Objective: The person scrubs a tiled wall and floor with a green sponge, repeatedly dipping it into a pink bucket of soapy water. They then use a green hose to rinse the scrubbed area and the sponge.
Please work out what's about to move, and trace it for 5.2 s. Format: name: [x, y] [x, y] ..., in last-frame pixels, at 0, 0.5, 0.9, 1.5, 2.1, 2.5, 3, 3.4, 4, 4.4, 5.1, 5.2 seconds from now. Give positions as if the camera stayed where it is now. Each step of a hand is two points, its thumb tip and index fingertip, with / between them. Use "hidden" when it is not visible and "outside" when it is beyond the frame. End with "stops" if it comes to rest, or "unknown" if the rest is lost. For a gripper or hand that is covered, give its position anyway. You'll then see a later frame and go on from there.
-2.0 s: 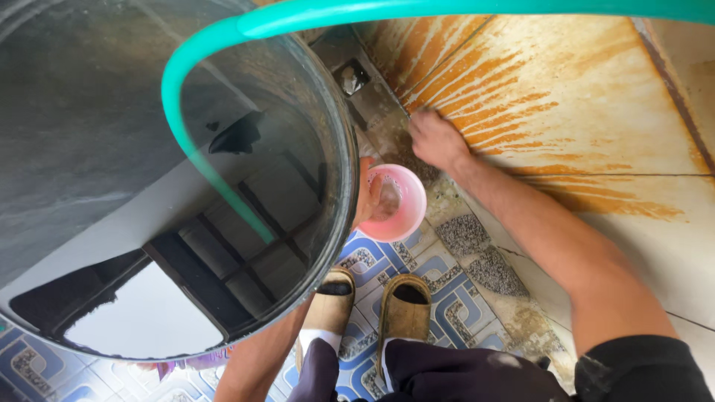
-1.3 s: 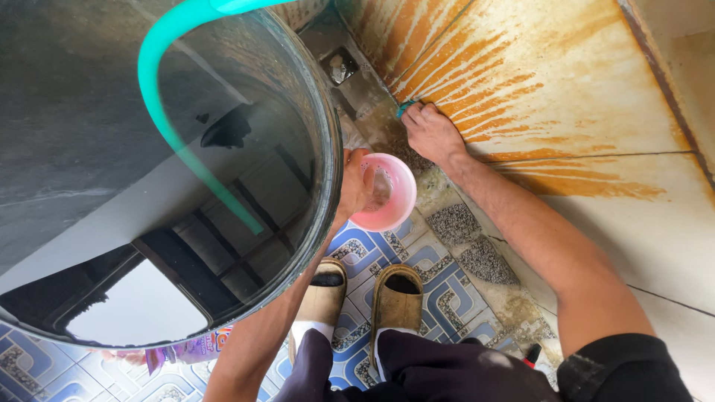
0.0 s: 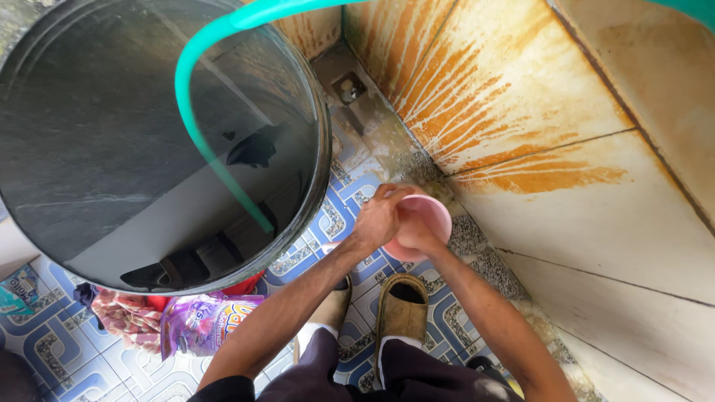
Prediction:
green scouring sponge: hidden [410, 114] [404, 129] [398, 145] [403, 151] [405, 101] [449, 172] [443, 150] [487, 152] [481, 155] [433, 155] [421, 145]
left hand: [392, 208]/[410, 188] [377, 194]/[370, 181] [372, 176]/[363, 165] [360, 176]/[355, 165] [371, 178]/[368, 168] [386, 189]/[386, 188] [416, 180]/[413, 166] [451, 154]/[446, 150] [493, 151]/[485, 151] [481, 158]/[470, 151] [433, 155]/[435, 157] [419, 146]/[422, 149]
right hand: [393, 226]/[390, 214] [433, 137]/[413, 112] [424, 165]/[406, 141] [430, 164]/[408, 145] [425, 175]/[411, 153] [433, 134]/[416, 101] [457, 192]/[448, 179] [469, 164]/[462, 154] [477, 213]/[469, 205] [465, 195]/[460, 188] [457, 200]/[451, 192] [457, 200]/[450, 192]

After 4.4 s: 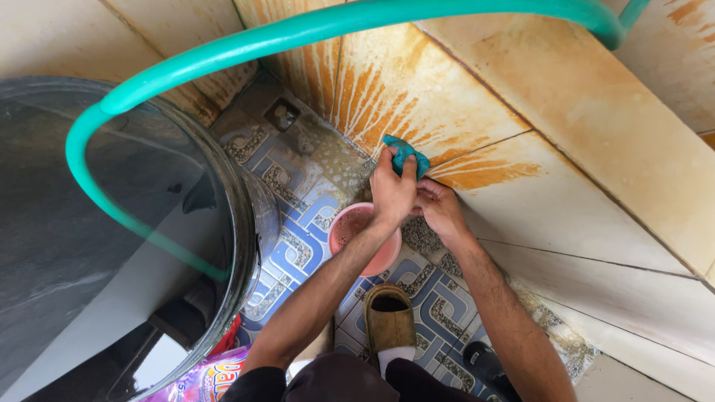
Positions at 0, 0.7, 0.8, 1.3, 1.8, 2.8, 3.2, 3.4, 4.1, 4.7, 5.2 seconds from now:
green scouring sponge: [406, 155] [380, 164] [366, 159] [380, 174] [388, 181] [380, 179] [396, 191] [376, 174] [382, 178] [393, 194] [391, 183]
left hand: [405, 159]/[395, 156] [379, 164]/[383, 164] [365, 160]/[369, 161] [376, 174]/[369, 173] [381, 171]/[377, 174] [375, 174]/[376, 176] [385, 183]/[384, 185] [372, 177]/[369, 177] [376, 179]/[372, 178] [387, 186]/[389, 187] [385, 180]/[390, 183]
right hand: [412, 195]/[405, 189] [412, 199]/[404, 194] [412, 199]/[404, 194] [414, 204]/[406, 200] [423, 210]/[415, 203] [421, 206]/[412, 201] stops

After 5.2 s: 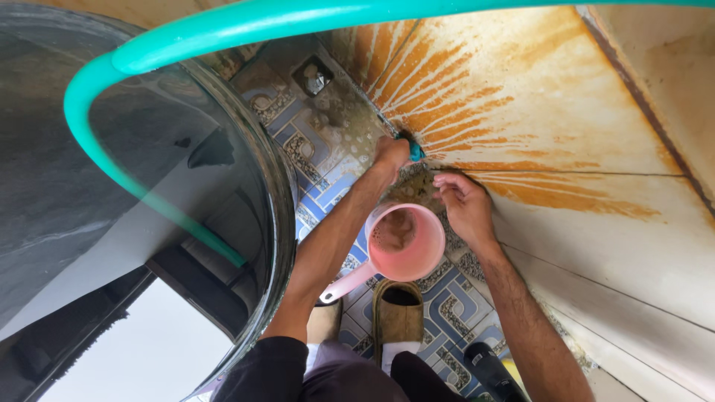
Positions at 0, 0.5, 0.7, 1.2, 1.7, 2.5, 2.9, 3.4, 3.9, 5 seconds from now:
pink plastic dipper bucket with handle: [404, 242] [404, 242] [404, 242] [404, 242] [404, 242] [404, 242] [404, 242] [402, 239] [393, 248] [389, 247]
green scouring sponge: [412, 146] [398, 131] [412, 146] [413, 144] [417, 147] [392, 118] [387, 109] [414, 131] [407, 177] [383, 214]
left hand: [407, 142]/[411, 145] [393, 132]/[386, 133] [408, 147]/[398, 143] [410, 144]/[401, 143] [411, 149]/[405, 148] [393, 122]/[387, 121] [384, 114]/[380, 116] [413, 120]/[418, 124] [418, 180]/[411, 167] [376, 233]/[349, 221]
right hand: [444, 184]/[437, 178] [451, 190]/[443, 183] [450, 187]/[443, 180] [450, 191]/[443, 184] [455, 193]/[447, 187] [457, 190]/[450, 182] [455, 192]/[448, 186] [436, 203]/[436, 194] [429, 194]/[430, 183] [395, 216]/[389, 200]

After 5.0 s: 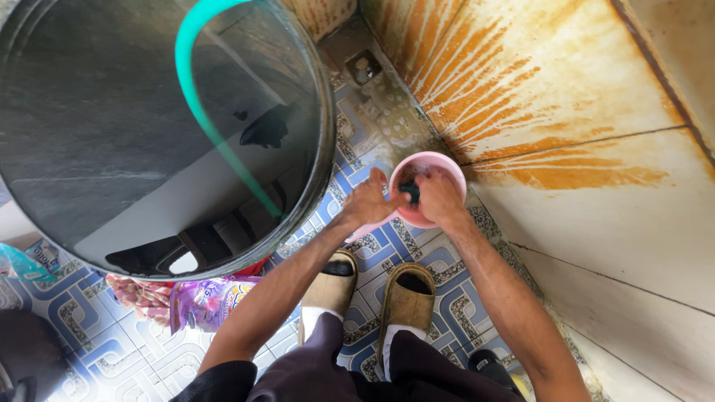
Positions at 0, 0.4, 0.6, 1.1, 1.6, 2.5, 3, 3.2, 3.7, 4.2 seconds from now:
pink plastic dipper bucket with handle: [428, 188] [422, 171] [399, 132] [417, 139] [414, 130] [403, 170] [404, 176] [374, 139] stops
green scouring sponge: [410, 192] [396, 184] [402, 184] [418, 184] [433, 184] [421, 154] [406, 136] stops
left hand: [406, 196]/[383, 183] [396, 196]/[379, 196] [390, 187]/[373, 183] [378, 188]/[382, 177] [372, 180]/[374, 180] [389, 204]/[376, 199] [396, 192]/[384, 162] [430, 179]/[423, 148] unknown
right hand: [419, 196]/[418, 181] [403, 187]/[400, 177] [402, 172]/[396, 157] [399, 138]/[396, 126] [434, 153]/[429, 157] [412, 165]/[414, 151] [426, 164]/[418, 140] [447, 139]/[448, 114] unknown

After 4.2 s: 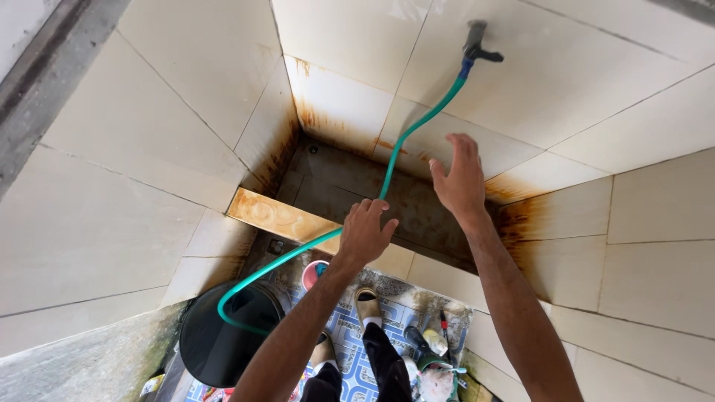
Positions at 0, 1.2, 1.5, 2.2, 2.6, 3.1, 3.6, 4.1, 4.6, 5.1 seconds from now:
green hose: [384, 192] [312, 224] [271, 258] [281, 270] [265, 260] [269, 260] [316, 283] [365, 290] [382, 286] [373, 319]
left hand: [394, 222]/[385, 206] [316, 239]/[305, 233] [263, 311]/[254, 310] [224, 333]/[211, 327] [205, 319]/[180, 304] [177, 293]/[178, 306] [221, 302]/[224, 314] [290, 316]/[286, 323] [305, 310]/[303, 303] [328, 288]/[325, 280]
right hand: [433, 160]/[449, 134] [323, 177]/[334, 172] [245, 283]/[241, 270] [237, 295]/[240, 291] [241, 282]/[231, 277] [282, 260]/[277, 248] [275, 290]/[267, 295] [292, 294]/[289, 300] [312, 296]/[310, 293] [327, 307]/[323, 297]

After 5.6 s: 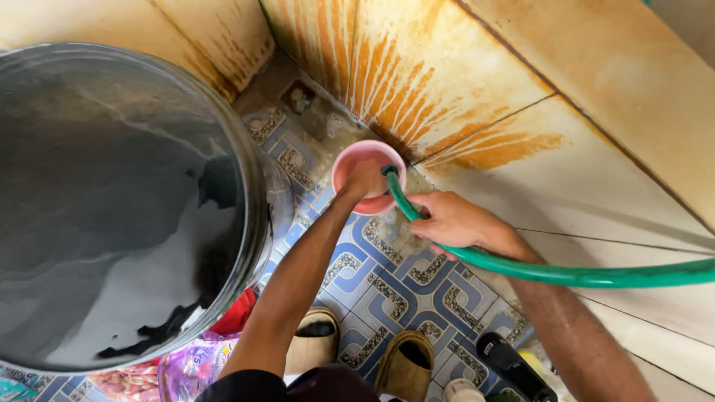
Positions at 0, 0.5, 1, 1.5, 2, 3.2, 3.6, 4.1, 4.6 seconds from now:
green scouring sponge: [388, 171] [381, 189] [407, 203] [419, 223] [421, 233] [421, 237] [423, 251] [415, 292] hidden
green hose: [531, 272] [555, 311] [580, 317] [589, 318] [587, 311] [573, 308] [562, 305] [561, 293] [543, 227]
left hand: [384, 191]/[384, 185] [392, 193]/[396, 195] [417, 206]/[420, 197] [427, 206]/[432, 215] [427, 218]/[434, 219] [424, 218]/[434, 227] [428, 234]/[422, 238] [433, 285]/[441, 268] [425, 276]/[426, 265]
right hand: [412, 230]/[394, 209] [426, 278]/[397, 239] [441, 279]/[422, 240] [453, 284]/[439, 275] [451, 283]/[439, 278] [448, 289]/[435, 277] [448, 294]/[433, 279] [439, 282]/[431, 282] [401, 260]/[394, 254]

